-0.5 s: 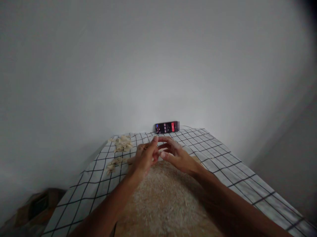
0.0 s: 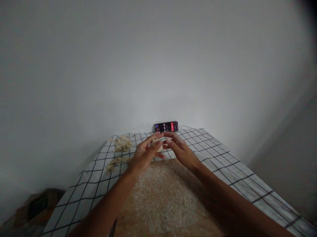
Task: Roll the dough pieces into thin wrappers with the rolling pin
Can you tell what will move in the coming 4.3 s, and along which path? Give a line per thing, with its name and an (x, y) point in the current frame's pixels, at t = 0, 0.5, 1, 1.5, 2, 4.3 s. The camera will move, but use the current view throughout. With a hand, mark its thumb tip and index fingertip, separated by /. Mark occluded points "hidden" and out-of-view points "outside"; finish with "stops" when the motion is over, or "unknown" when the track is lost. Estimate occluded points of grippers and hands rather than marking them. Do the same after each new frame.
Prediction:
small pale dough ball: (158, 147) (158, 154) (153, 148) (157, 151) (155, 145) (155, 150)
left hand: (163, 139)/(163, 136) (168, 144)/(165, 153) (168, 143)/(167, 144) (162, 138)/(162, 150) (156, 133)/(160, 140) (156, 134)/(161, 145)
right hand: (165, 139)/(161, 135) (168, 134)/(164, 133) (168, 135)/(164, 133) (167, 135)/(163, 133) (167, 136)/(164, 133) (159, 150)/(155, 140)

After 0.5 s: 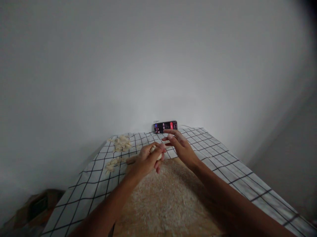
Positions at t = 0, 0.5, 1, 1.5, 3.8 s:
small pale dough ball: (157, 153) (153, 148) (157, 151) (155, 145) (154, 150)
left hand: (167, 144)/(165, 153) (167, 143)/(166, 143) (160, 138)/(161, 150) (155, 133)/(159, 140) (155, 133)/(161, 145)
right hand: (167, 134)/(163, 133) (167, 134)/(163, 133) (166, 135)/(163, 133) (166, 135)/(163, 133) (158, 150)/(154, 139)

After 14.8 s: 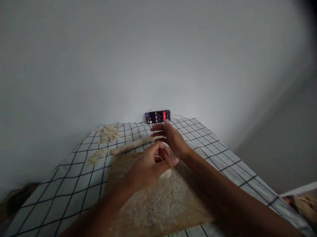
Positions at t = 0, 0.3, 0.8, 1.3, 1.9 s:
small pale dough ball: (165, 172) (165, 172) (160, 172) (165, 175) (171, 179)
left hand: (179, 161)/(169, 160) (172, 158)/(169, 159) (162, 175)/(158, 165) unknown
right hand: (165, 117)/(152, 129) (165, 115)/(153, 126) (173, 112)/(161, 122) (174, 114)/(163, 120) (185, 110)/(170, 118)

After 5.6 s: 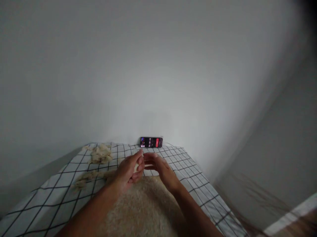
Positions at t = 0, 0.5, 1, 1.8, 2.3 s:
small pale dough ball: (136, 167) (147, 169) (146, 167) (144, 171) (143, 173)
left hand: (146, 147)/(140, 161) (156, 165)/(154, 160) (154, 168)/(155, 162) (149, 162)/(149, 175) (160, 170)/(154, 176)
right hand: (154, 150)/(141, 154) (154, 157)/(145, 160) (151, 161)/(144, 157) (142, 182)/(141, 158) (140, 196)/(139, 164)

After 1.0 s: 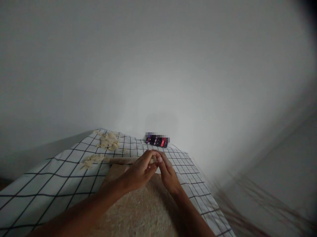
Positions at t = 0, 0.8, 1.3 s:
left hand: (160, 165)/(161, 159) (157, 158)/(154, 170) (167, 167)/(159, 172)
right hand: (158, 157)/(151, 153) (146, 175)/(148, 153) (143, 188)/(145, 158)

